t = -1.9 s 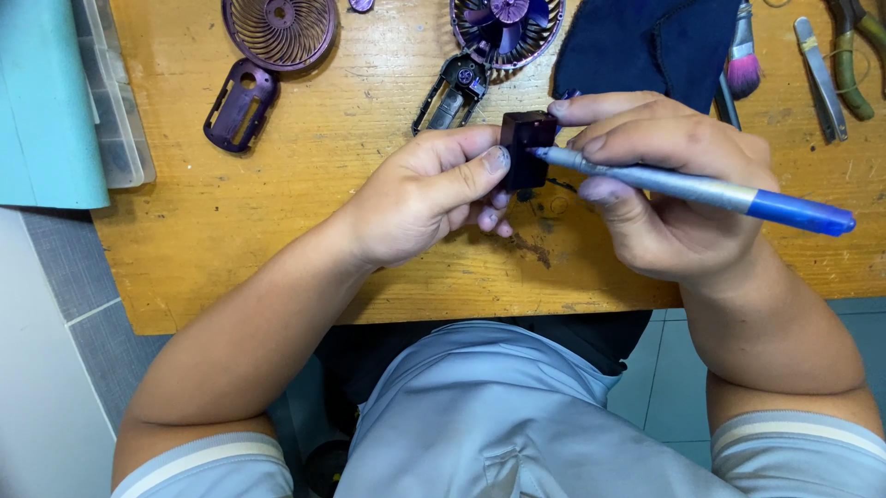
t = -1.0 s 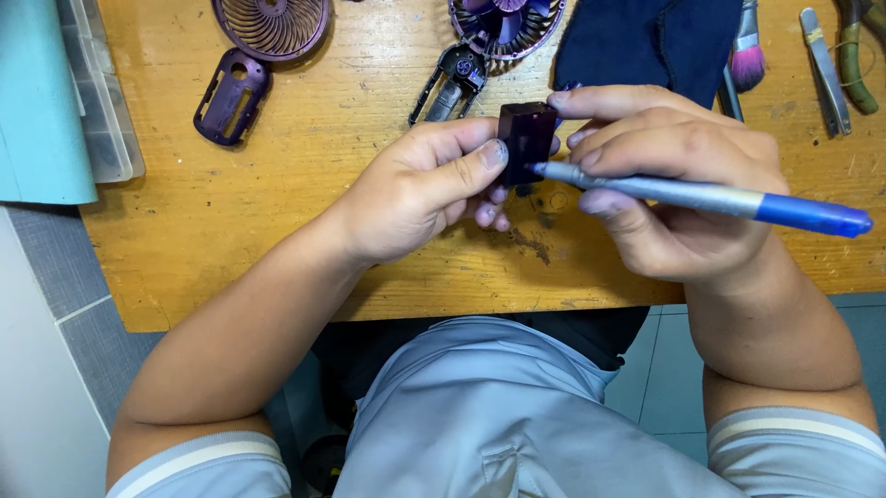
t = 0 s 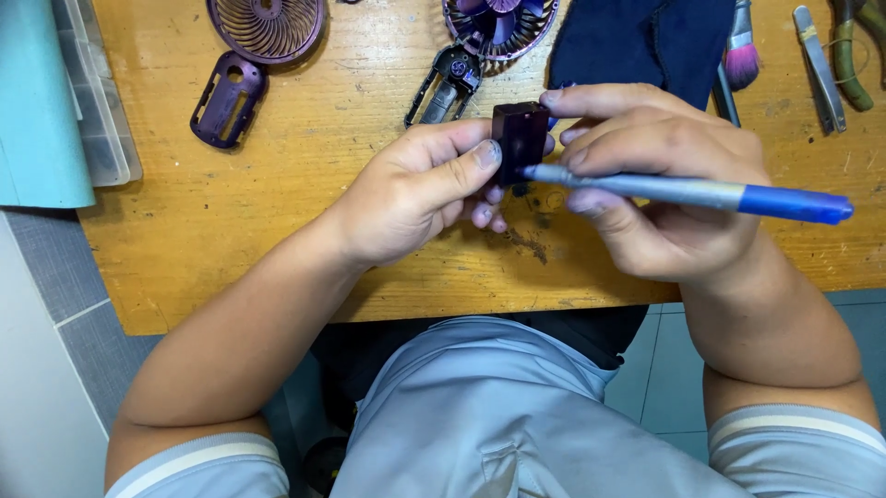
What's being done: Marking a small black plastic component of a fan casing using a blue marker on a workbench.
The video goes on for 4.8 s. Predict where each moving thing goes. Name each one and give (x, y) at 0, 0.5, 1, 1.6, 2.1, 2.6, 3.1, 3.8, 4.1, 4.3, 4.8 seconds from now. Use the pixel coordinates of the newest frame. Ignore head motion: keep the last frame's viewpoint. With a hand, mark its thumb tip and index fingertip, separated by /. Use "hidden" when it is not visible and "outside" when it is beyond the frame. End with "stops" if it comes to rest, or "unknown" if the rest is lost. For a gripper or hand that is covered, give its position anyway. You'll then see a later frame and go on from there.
blue and silver marker: (688, 192) (700, 187) (679, 200) (684, 200) (696, 189) (708, 180) (734, 168) (736, 165) (739, 170) (740, 172) (727, 200)
left hand: (492, 156)/(535, 146) (493, 156)/(536, 142) (490, 153)/(531, 144) (491, 155)/(535, 143) (491, 157)/(535, 148) (494, 160)/(534, 152) (509, 176)/(538, 160) (511, 174)/(532, 128) (504, 170)/(534, 128) (504, 169)/(533, 128) (505, 174)/(531, 145)
right hand: (573, 196)/(578, 168) (582, 193)/(583, 161) (571, 197)/(573, 175) (575, 201)/(579, 179) (580, 194)/(586, 169) (592, 187)/(590, 160) (632, 167)/(629, 137) (634, 171)/(632, 139) (635, 175)/(633, 142) (636, 179)/(635, 143) (624, 201)/(627, 160)

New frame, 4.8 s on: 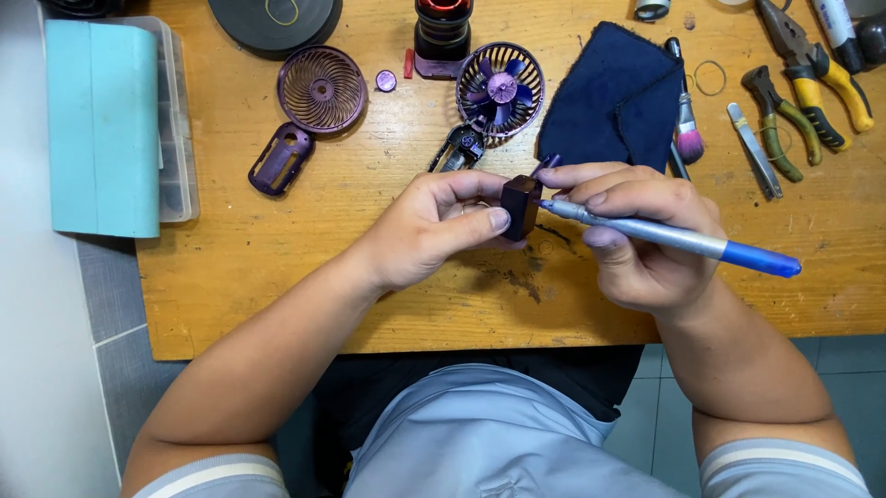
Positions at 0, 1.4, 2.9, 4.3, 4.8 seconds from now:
blue and silver marker: (669, 235) (656, 224) (660, 228) (652, 242) (648, 248)
right hand: (595, 236)/(596, 207) (580, 217)/(580, 197) (579, 228)/(580, 207) (572, 239)/(574, 221) (567, 247)/(567, 227)

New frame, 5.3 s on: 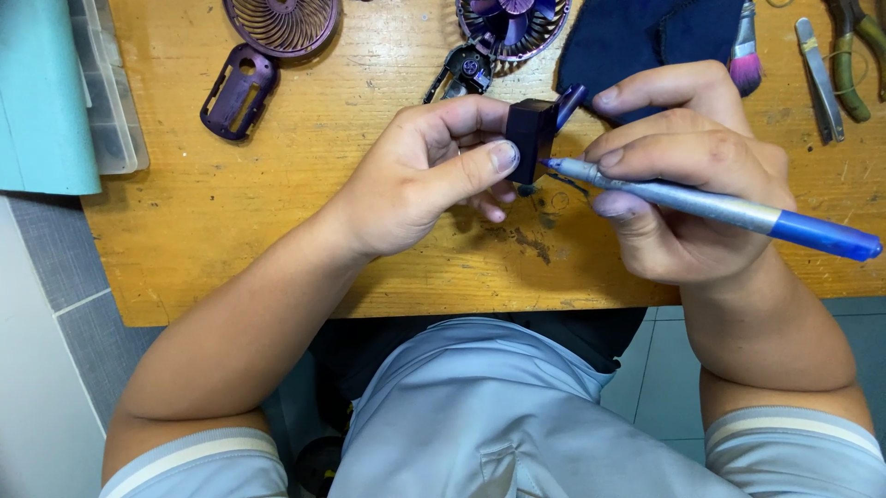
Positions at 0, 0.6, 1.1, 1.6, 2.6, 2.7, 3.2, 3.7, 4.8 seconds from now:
blue and silver marker: (710, 205) (709, 212) (730, 197) (721, 200) (728, 194) (727, 195) (725, 201) (723, 202) (711, 207)
left hand: (507, 156)/(532, 134) (508, 158)/(533, 137) (516, 168)/(535, 134) (521, 169)/(529, 140) (525, 179)/(527, 149) (525, 179)/(526, 149) (523, 177)/(525, 147) (523, 173)/(519, 146) (518, 165)/(515, 141)
right hand: (603, 199)/(605, 174) (600, 206)/(600, 184) (632, 188)/(640, 156) (612, 186)/(618, 160) (616, 178)/(627, 151) (620, 177)/(631, 151) (618, 183)/(626, 156) (615, 184)/(621, 161) (605, 188)/(603, 168)

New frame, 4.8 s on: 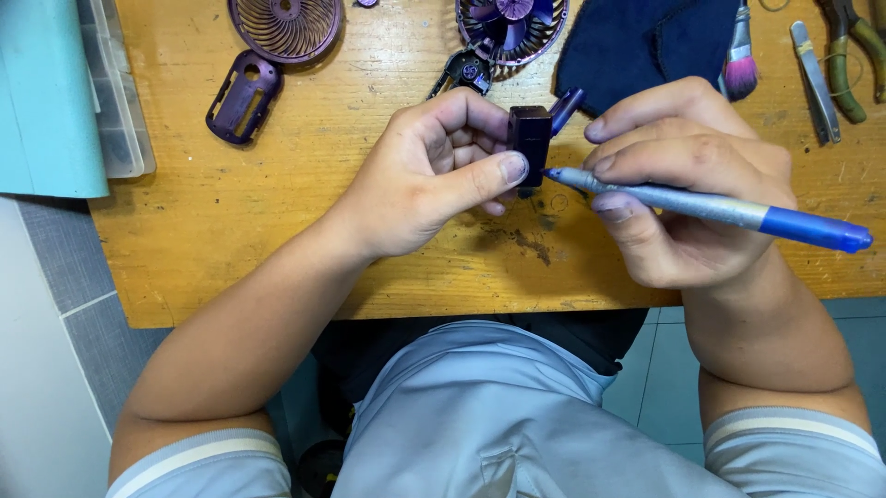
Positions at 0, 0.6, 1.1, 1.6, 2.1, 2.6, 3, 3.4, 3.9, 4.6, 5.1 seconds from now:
blue and silver marker: (707, 206) (714, 200) (701, 198) (705, 197) (705, 202) (700, 205) (713, 193) stops
right hand: (603, 188)/(602, 169) (606, 189)/(607, 171) (600, 194)/(600, 174) (601, 197)/(600, 175) (600, 200)/(599, 174) (600, 198)/(597, 176) (606, 186)/(610, 157) (603, 182)/(607, 156) (607, 178)/(610, 154) (611, 168)/(619, 142) (607, 173)/(615, 151)

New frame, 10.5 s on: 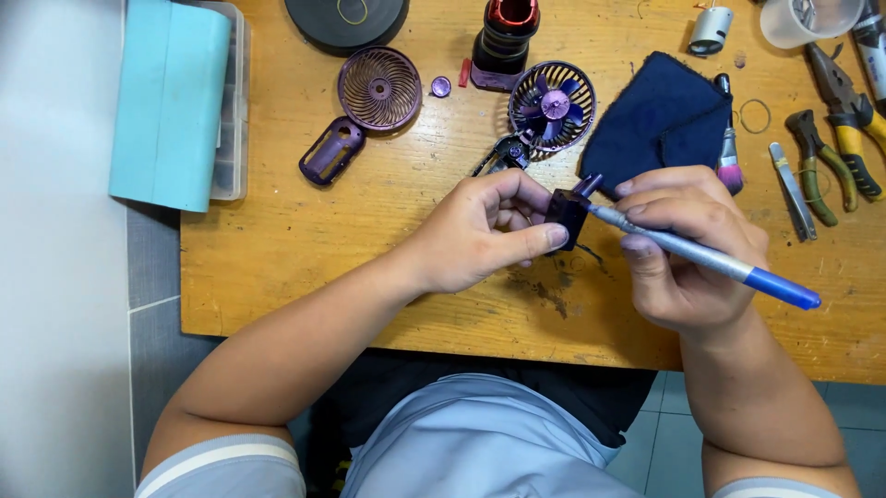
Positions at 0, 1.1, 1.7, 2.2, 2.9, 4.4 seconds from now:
right hand: (626, 235)/(628, 222) (618, 247)/(617, 229) (618, 249)/(620, 227) (622, 246)/(622, 224) (618, 243)/(620, 223) (651, 235)/(648, 215)

